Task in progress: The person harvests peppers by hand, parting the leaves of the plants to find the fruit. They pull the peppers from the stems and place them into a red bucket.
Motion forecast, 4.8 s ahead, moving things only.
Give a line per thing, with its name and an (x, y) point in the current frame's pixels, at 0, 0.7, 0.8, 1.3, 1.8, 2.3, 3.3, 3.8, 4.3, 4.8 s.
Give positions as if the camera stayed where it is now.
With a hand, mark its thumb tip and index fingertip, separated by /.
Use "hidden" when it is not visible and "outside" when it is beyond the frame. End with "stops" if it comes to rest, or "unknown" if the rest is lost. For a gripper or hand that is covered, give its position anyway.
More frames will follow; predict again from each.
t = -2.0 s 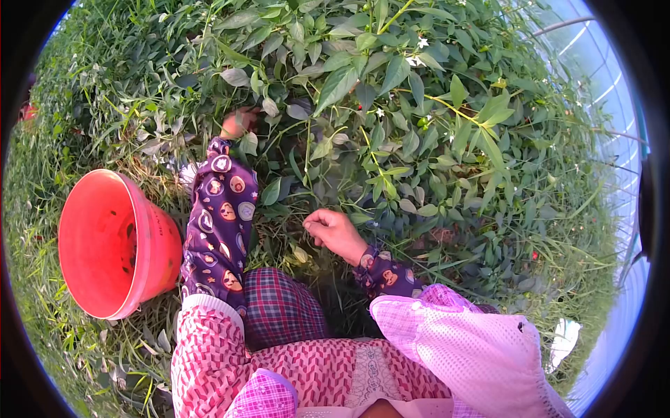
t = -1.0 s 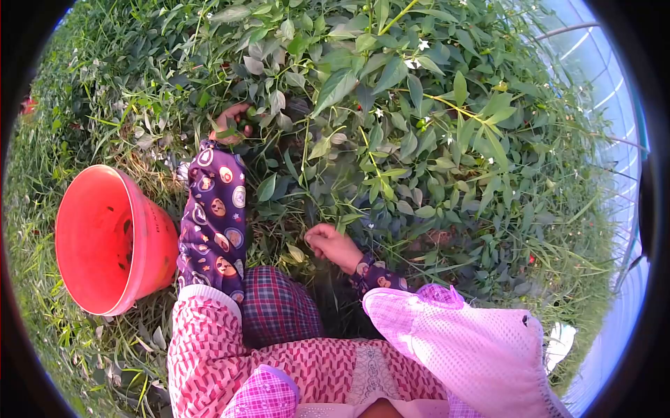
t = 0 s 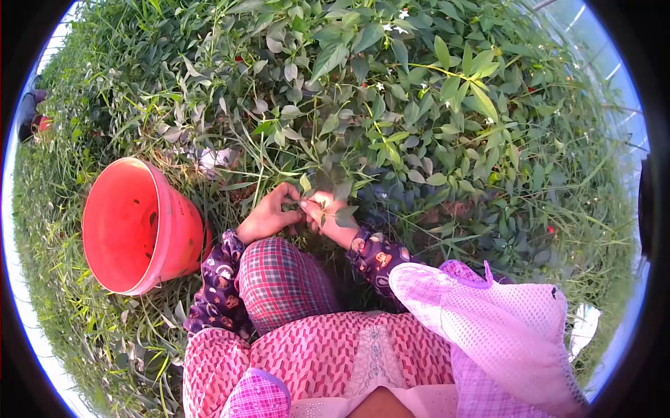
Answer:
small dark green pepper: (198, 157) (114, 233) (106, 230) hidden hidden hidden hidden hidden hidden hidden
left hand: (301, 215)/(302, 204) (115, 211)/(111, 201) (112, 211)/(95, 205) (395, 169)/(399, 151) (340, 166)/(340, 158) (353, 160)/(342, 147) (330, 145)/(334, 142) (318, 148)/(317, 133) (310, 128)/(332, 100) (328, 157)/(349, 151)
right hand: (303, 205)/(305, 214) (354, 207)/(344, 191) (390, 161)/(389, 154) (381, 163)/(385, 151) (370, 173)/(366, 174) (363, 183)/(366, 180) (381, 163)/(375, 159) (378, 157)/(377, 146) (366, 151)/(368, 151) (330, 158)/(329, 157)

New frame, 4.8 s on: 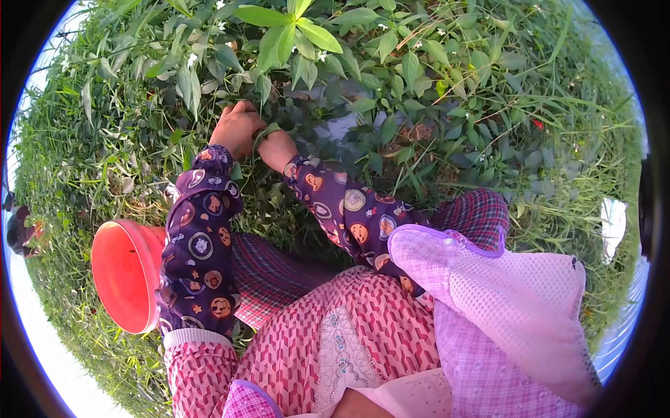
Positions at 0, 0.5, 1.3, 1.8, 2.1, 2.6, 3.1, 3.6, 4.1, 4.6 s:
handful of green peppers: hidden hidden hidden (286, 150) (281, 157) (281, 154) (280, 151) (280, 169) (263, 162) (112, 272)
left hand: (247, 142)/(265, 126) (235, 152)/(249, 126) (265, 146)/(272, 138) (261, 141)/(270, 131) (255, 138)/(258, 126) (246, 129)/(247, 125) (234, 115)/(236, 116) (251, 122)/(254, 119) (247, 126)/(253, 116) (255, 125)/(255, 116)
right hand: (255, 140)/(256, 139) (349, 93)/(342, 94) (271, 146)/(286, 143) (275, 140)/(275, 147) (270, 139)/(272, 138) (363, 112)/(363, 118) (264, 168)/(268, 148) (262, 151)/(265, 160) (249, 174)/(252, 169) (96, 237)/(108, 229)

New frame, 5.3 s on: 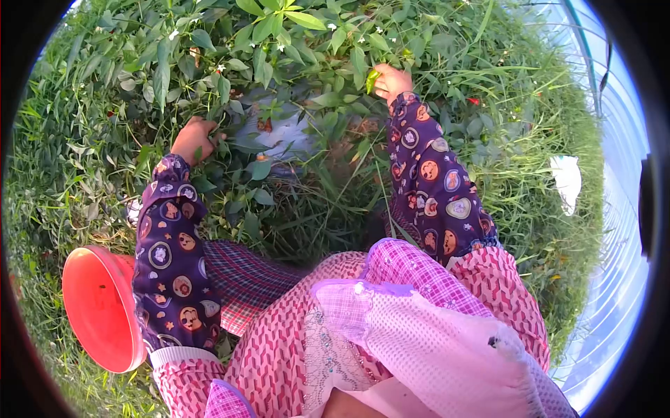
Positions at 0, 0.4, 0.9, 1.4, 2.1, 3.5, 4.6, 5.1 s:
handful of glossy green peppers: hidden hidden hidden hidden (458, 60) hidden (386, 88) (409, 85)
left hand: (223, 134)/(211, 131) (286, 117)/(292, 94) (365, 56)/(369, 72) (380, 72)/(383, 80) (364, 101)/(360, 102) (313, 65)/(335, 62) (364, 10)/(366, 6) (386, 57)/(379, 48)
right hand: (374, 65)/(375, 70) (354, 65)/(355, 72) (359, 84)/(368, 92) (364, 104)/(363, 102) (464, 45)/(448, 46) (410, 77)/(418, 79) (397, 102)/(395, 88) (423, 89)/(398, 83)

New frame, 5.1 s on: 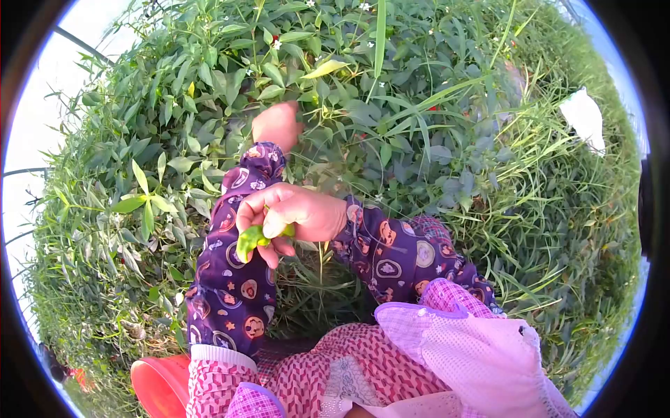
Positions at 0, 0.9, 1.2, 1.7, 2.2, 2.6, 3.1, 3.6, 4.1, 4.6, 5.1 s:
handful of glossy green peppers: (254, 238) (271, 170) (264, 180) (238, 251) (221, 310) (222, 306) (199, 308) (161, 368) (145, 399) hidden hidden
slender green pepper: hidden hidden hidden hidden (199, 282) (190, 281) (181, 262) (205, 303) hidden hidden hidden
leafy pepper sprig: hidden hidden hidden hidden (206, 249) (227, 272) (222, 254) (238, 280) hidden hidden hidden
left hand: (301, 126)/(292, 117) (256, 138)/(266, 144) (255, 178)/(260, 181) (196, 272)/(210, 256) (211, 296)/(220, 284) (203, 291)/(216, 281) (174, 301)/(185, 277) (209, 304)/(198, 301) (146, 389)/(141, 393) (201, 252)/(197, 240) (142, 215)/(138, 206)
right hand: (269, 234)/(245, 240) (257, 142)/(251, 161) (246, 154)/(244, 172) (228, 310)/(216, 278) (202, 286)/(221, 273) (202, 272)/(205, 280) (199, 261)/(204, 265) (218, 290)/(226, 285) (276, 275)/(276, 273) (267, 282)/(260, 276) (266, 258)/(268, 257)

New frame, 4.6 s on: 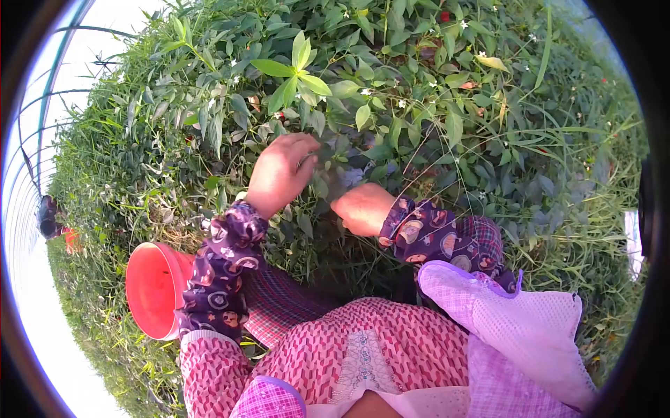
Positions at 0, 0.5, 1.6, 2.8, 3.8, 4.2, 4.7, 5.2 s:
left hand: (312, 158)/(315, 145) (243, 102)/(242, 92) (227, 166)/(219, 154) (234, 171)/(224, 159) (238, 174)/(227, 161) (242, 172)/(228, 161) (245, 180)/(228, 163) (237, 169)/(236, 165)
right hand: (351, 221)/(346, 213) (361, 198)/(361, 198) (283, 116)/(278, 108) (267, 114)/(276, 108) (276, 137)/(273, 142) (241, 197)/(246, 195) (244, 185)/(244, 193) (240, 172)/(242, 176)

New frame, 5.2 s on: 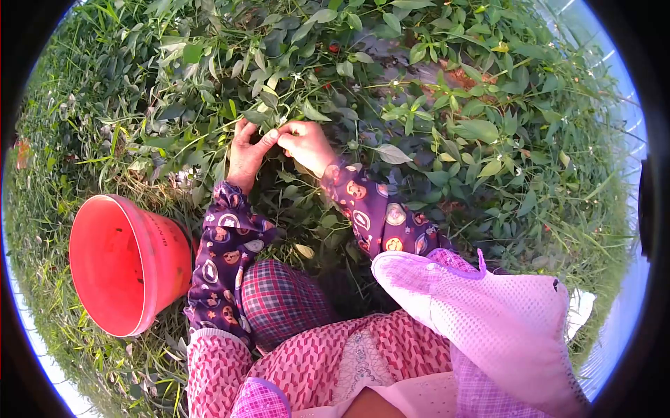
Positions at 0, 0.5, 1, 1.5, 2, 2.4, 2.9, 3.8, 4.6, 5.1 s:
handful of green and orange peppers: hidden hidden hidden (355, 84) (103, 282) hidden hidden hidden hidden hidden
light green pepper: hidden hidden hidden hidden hidden hidden (334, 30) (398, 36) hidden hidden
left hand: (274, 131)/(268, 121) (276, 129)/(265, 133) (273, 125)/(262, 136) (274, 129)/(262, 127) (275, 131)/(264, 128) (278, 132)/(267, 128) (280, 133)/(266, 134) (272, 131)/(268, 134) (278, 153)/(271, 138) (266, 138)/(264, 145)
right hand: (275, 135)/(274, 140) (276, 147)/(285, 145) (353, 74)/(359, 64) (358, 76)/(348, 79) (90, 248)/(99, 239) (340, 50)/(343, 52) (332, 24)/(338, 29) (404, 26)/(391, 19) (326, 92)/(340, 88) (317, 92)/(327, 90)

